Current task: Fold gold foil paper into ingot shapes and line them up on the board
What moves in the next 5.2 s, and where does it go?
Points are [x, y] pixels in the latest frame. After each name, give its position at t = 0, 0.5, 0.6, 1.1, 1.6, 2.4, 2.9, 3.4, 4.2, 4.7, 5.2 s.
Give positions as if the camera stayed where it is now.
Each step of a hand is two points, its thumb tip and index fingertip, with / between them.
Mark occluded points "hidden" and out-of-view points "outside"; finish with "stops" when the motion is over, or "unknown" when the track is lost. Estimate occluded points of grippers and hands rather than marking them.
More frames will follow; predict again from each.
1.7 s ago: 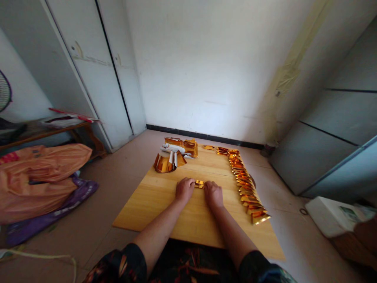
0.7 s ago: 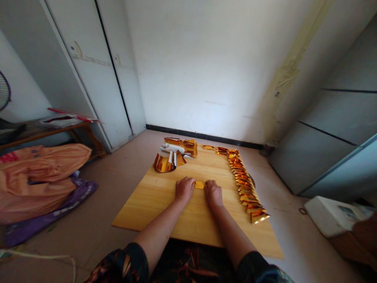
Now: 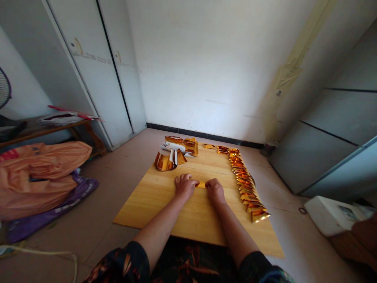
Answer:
right hand: [210, 185]/[205, 187] [200, 185]/[206, 185] [201, 186]/[206, 185] [209, 187]/[206, 185] [207, 184]/[206, 185] [207, 182]/[208, 183] [210, 185]/[208, 182] [209, 184]/[208, 182] [213, 185]/[208, 181] [203, 186]/[200, 185] [201, 187]/[200, 184]

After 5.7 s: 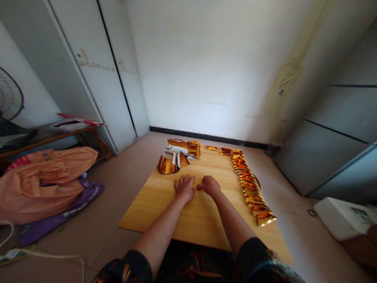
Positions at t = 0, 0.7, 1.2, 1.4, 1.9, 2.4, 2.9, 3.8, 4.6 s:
folded gold foil paper: [197, 188] [199, 188] [200, 188] [200, 187] [198, 187] [199, 183] [199, 186] [198, 185] [200, 178]
left hand: [194, 188]/[194, 177] [194, 188]/[197, 183] [197, 191]/[199, 186] [197, 191]/[199, 186] [195, 190]/[196, 183] [197, 187]/[190, 173] [196, 191]/[191, 173] [197, 189]/[190, 173] [201, 180]/[190, 170]
right hand: [199, 188]/[202, 184] [206, 186]/[204, 185] [206, 190]/[203, 191] [205, 189]/[204, 190] [203, 187]/[203, 192] [203, 185]/[201, 191] [205, 185]/[204, 191] [203, 186]/[203, 187] [209, 186]/[208, 188]

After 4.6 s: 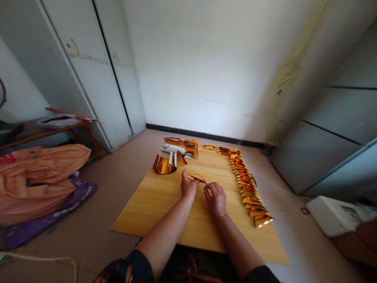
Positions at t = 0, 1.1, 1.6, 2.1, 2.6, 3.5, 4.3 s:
folded gold foil paper: [197, 178] [202, 178] [204, 172] [203, 172] [202, 169] [207, 156] hidden
left hand: [198, 180]/[187, 169] [198, 181]/[197, 172] [202, 175]/[197, 167] [201, 174]/[197, 166] [201, 174]/[197, 165] [198, 183]/[198, 171] [197, 183]/[198, 172]
right hand: [207, 187]/[205, 188] [209, 178]/[210, 182] [213, 174]/[212, 174] [209, 174]/[208, 173] [205, 175]/[206, 171] [208, 156]/[210, 155] unknown

